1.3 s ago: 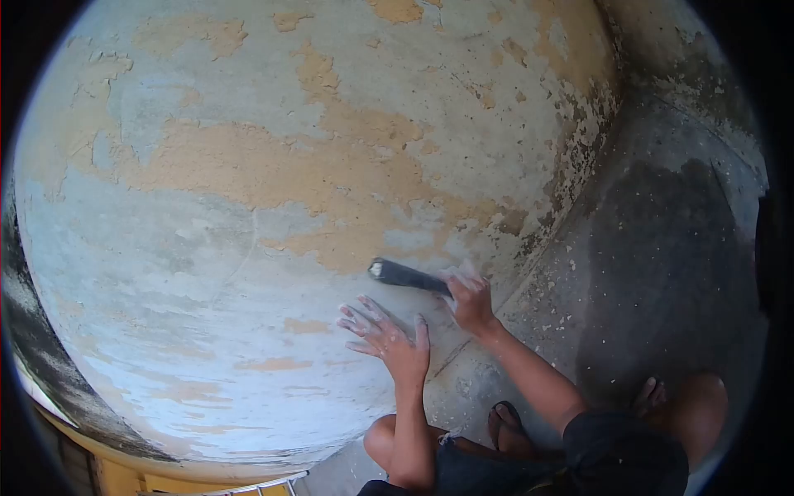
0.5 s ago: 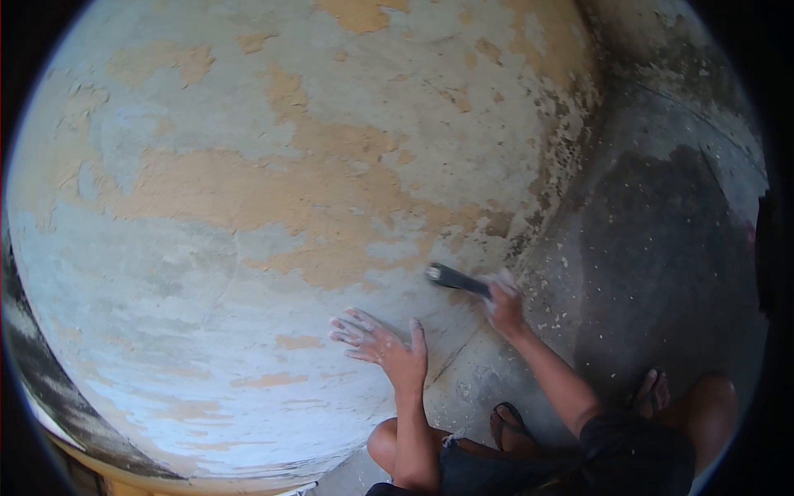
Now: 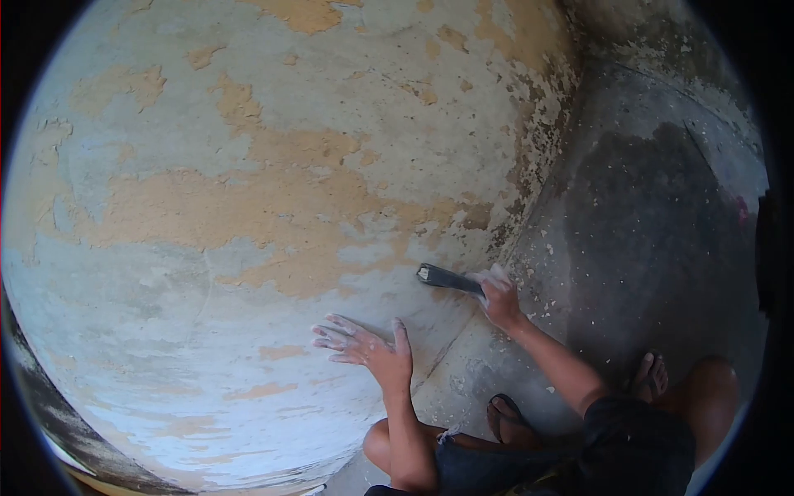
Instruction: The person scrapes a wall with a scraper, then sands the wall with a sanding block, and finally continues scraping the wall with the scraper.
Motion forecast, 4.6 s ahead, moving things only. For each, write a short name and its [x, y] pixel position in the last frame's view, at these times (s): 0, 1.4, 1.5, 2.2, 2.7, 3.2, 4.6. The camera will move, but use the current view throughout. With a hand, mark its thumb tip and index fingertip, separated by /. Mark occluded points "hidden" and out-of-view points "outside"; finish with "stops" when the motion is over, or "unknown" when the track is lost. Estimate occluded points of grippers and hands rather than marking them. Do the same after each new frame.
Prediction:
dark gray sanding block: [453, 280] [435, 281] [467, 282] [421, 270] [417, 260] [416, 245] [469, 253]
right hand: [471, 291]/[469, 276] [458, 290]/[452, 274] [485, 292]/[480, 277] [447, 280]/[441, 263] [437, 275]/[438, 259] [431, 262]/[436, 246] [481, 268]/[485, 256]

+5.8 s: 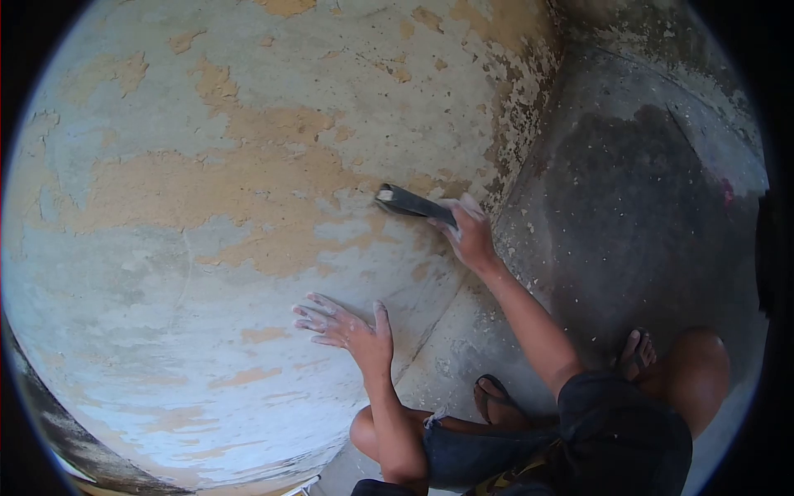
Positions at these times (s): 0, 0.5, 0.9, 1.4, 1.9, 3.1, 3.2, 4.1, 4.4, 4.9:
dark gray sanding block: [419, 206] [429, 200] [405, 199] [406, 208] [412, 216] [454, 242] [430, 235] [459, 248] [428, 240] [411, 239]
right hand: [433, 220]/[441, 205] [443, 216]/[448, 200] [429, 216]/[431, 198] [428, 226]/[430, 209] [433, 228]/[432, 214] [470, 257]/[467, 241] [451, 246]/[447, 230] [476, 262]/[473, 247] [451, 250]/[442, 236] [437, 253]/[431, 234]

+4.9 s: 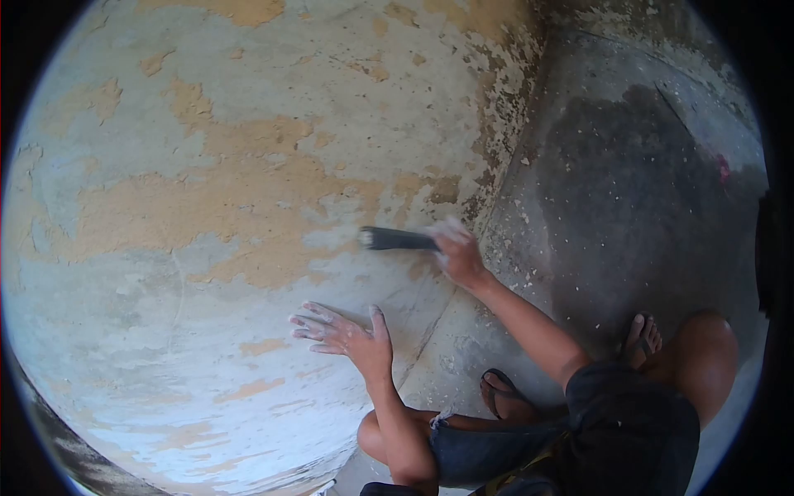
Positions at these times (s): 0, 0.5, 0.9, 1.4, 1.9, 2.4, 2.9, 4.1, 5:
dark gray sanding block: [403, 239] [417, 230] [398, 224] [443, 230] [436, 237] [432, 274] [437, 289] [457, 241] [457, 253]
right hand: [431, 252]/[423, 233] [439, 243]/[436, 227] [425, 236]/[424, 221] [439, 251]/[449, 249] [423, 263]/[429, 268] [424, 292]/[433, 297] [428, 307]/[440, 310] [439, 261]/[444, 264] [440, 267]/[446, 267]

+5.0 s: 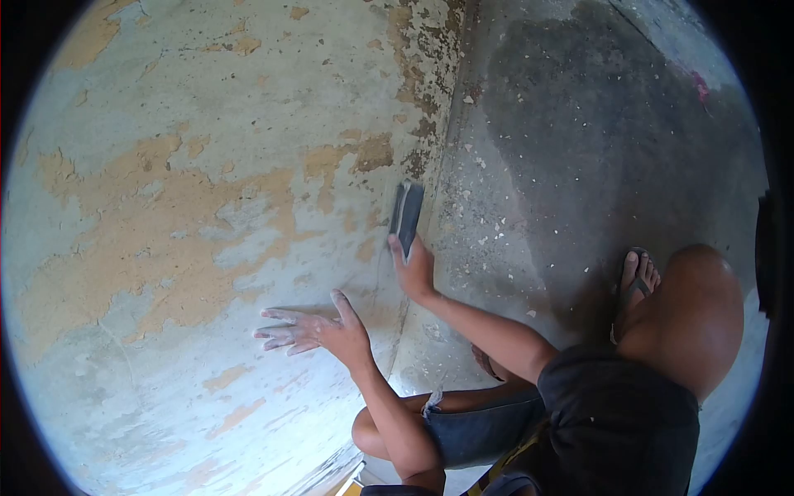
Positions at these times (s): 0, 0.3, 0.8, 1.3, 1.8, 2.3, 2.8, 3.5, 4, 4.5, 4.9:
dark gray sanding block: [408, 219] [403, 276] [407, 265] [412, 269] [418, 234] [411, 252] [408, 261] [415, 226] [408, 251] [400, 274] [405, 263]
left hand: [337, 288]/[266, 316] [334, 284]/[264, 315] [339, 289]/[267, 314] [333, 289]/[268, 317] [377, 290]/[326, 283] [386, 289]/[335, 278] stops
right hand: [392, 240]/[400, 238] [395, 297]/[406, 291] [398, 286]/[408, 280] [403, 291]/[412, 285] [403, 256]/[412, 247] [398, 273]/[404, 263] [397, 277]/[402, 265] [398, 246]/[403, 240] [395, 270]/[401, 264] [395, 291]/[402, 280] [394, 286]/[402, 277]

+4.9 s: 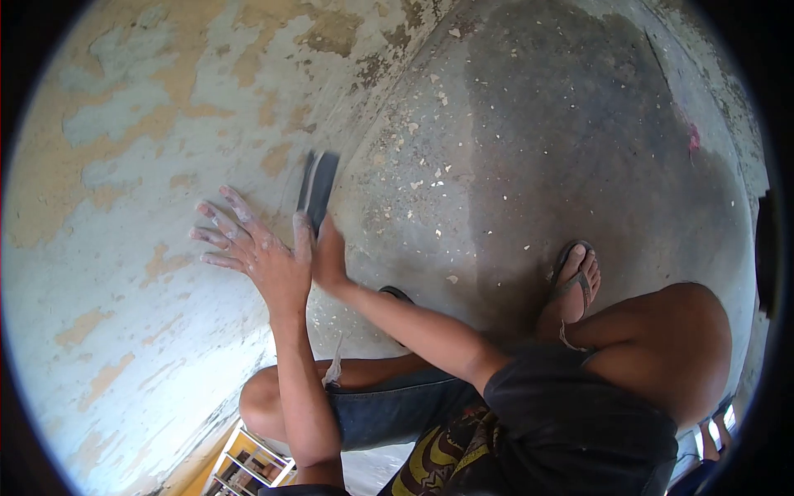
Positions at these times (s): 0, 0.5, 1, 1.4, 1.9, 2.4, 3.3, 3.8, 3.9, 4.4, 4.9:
dark gray sanding block: [320, 190] [313, 205] [311, 205] [316, 205] [312, 204] [318, 199] [319, 188] [328, 173] [356, 125] [350, 121] [335, 150]
left hand: [301, 217]/[226, 190] [303, 211]/[226, 188] [302, 211]/[225, 190] [301, 212]/[224, 191] [305, 210]/[224, 189] [308, 211]/[223, 190] [313, 206]/[228, 187] [312, 209]/[229, 189] stops
right hand: [301, 217]/[312, 208] [301, 227]/[310, 218] [294, 236]/[307, 224] [302, 232]/[310, 225] [299, 232]/[310, 224] [299, 227]/[308, 219] [302, 215]/[313, 207] [309, 194]/[317, 194] [329, 145]/[333, 152] [320, 156]/[327, 159] [311, 178]/[320, 177]

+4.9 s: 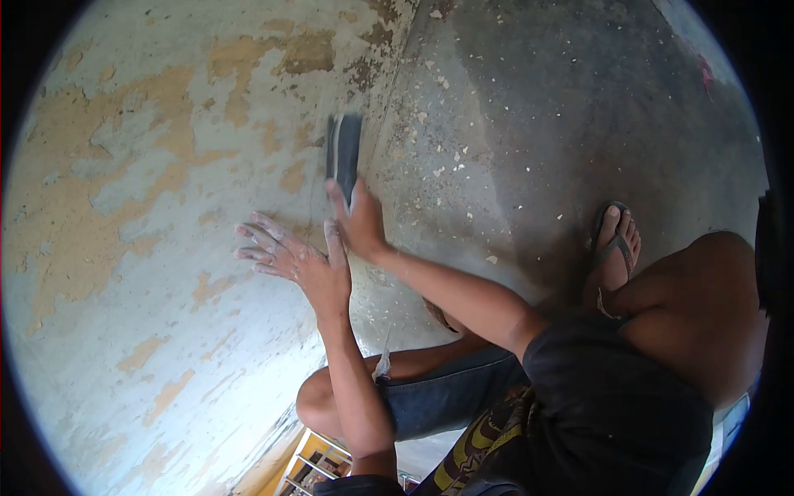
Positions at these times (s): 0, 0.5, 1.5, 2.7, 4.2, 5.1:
dark gray sanding block: [347, 156] [343, 169] [343, 193] [344, 150] [346, 170] [350, 143]
right hand: [330, 187]/[340, 184] [327, 198]/[337, 194] [337, 215]/[347, 216] [330, 174]/[339, 169] [333, 197]/[340, 193] [328, 172]/[334, 172]

